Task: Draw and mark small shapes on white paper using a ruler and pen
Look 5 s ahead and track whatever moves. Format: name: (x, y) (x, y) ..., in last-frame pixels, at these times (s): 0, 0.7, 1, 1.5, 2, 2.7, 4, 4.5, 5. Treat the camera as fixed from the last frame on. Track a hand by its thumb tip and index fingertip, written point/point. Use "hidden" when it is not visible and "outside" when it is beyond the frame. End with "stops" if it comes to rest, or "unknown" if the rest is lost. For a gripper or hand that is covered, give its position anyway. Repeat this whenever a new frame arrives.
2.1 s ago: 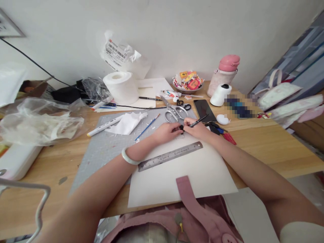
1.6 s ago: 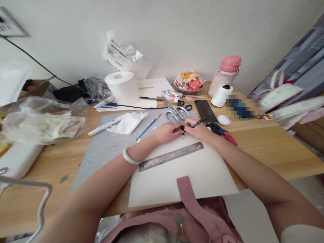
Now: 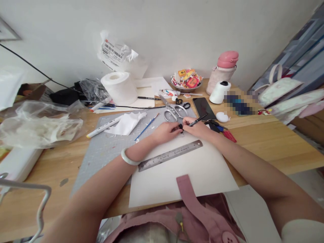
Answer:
black pen: (197, 121) (196, 121) (197, 121) (198, 121) (197, 122) (196, 121) (197, 123) (196, 129) (196, 129)

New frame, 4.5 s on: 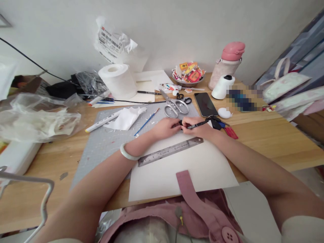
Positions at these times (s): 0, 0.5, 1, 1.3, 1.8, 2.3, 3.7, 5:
black pen: (197, 125) (198, 124) (197, 121) (198, 120) (198, 120) (197, 119) (197, 117) (197, 115)
right hand: (184, 128)/(186, 129) (185, 128)/(186, 129) (185, 127)/(187, 127) (185, 126)/(187, 127) (185, 126)/(187, 126) (184, 125)/(187, 126) (184, 123)/(186, 123) (184, 122)/(186, 123)

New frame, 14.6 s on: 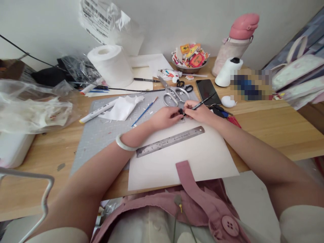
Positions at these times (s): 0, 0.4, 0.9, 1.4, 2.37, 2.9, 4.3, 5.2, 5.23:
black pen: (200, 104) (200, 103) (200, 104) (200, 105) (198, 118) (198, 114) (197, 117) (198, 123) (196, 125)
left hand: (182, 116)/(178, 120) (178, 114)/(171, 116) (178, 111)/(176, 107) (178, 111)/(178, 105) (178, 113)/(176, 111) (178, 112)/(176, 109) (178, 113)/(176, 111) (178, 112)/(175, 116) (178, 112)/(175, 116)
right hand: (185, 112)/(186, 113) (184, 111)/(187, 112) (184, 111)/(186, 112) (183, 111)/(187, 113) (182, 119)/(184, 120) (182, 116)/(184, 116) (181, 118)/(182, 119) (183, 120)/(184, 122) (182, 121)/(183, 123)

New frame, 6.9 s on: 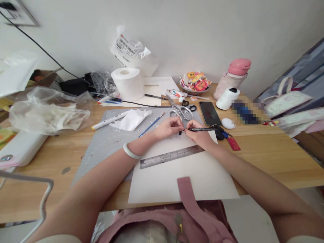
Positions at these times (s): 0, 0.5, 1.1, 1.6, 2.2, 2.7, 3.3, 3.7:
black pen: (199, 130) (196, 130) (188, 140) (189, 140) (225, 125) (275, 115) (263, 116) (265, 115)
right hand: (185, 131)/(189, 130) (186, 135)/(186, 135) (183, 139)/(182, 142) (184, 140)/(183, 143) (208, 118)/(205, 118) (271, 112)/(269, 111) (260, 112)/(261, 112) (261, 111)/(260, 110)

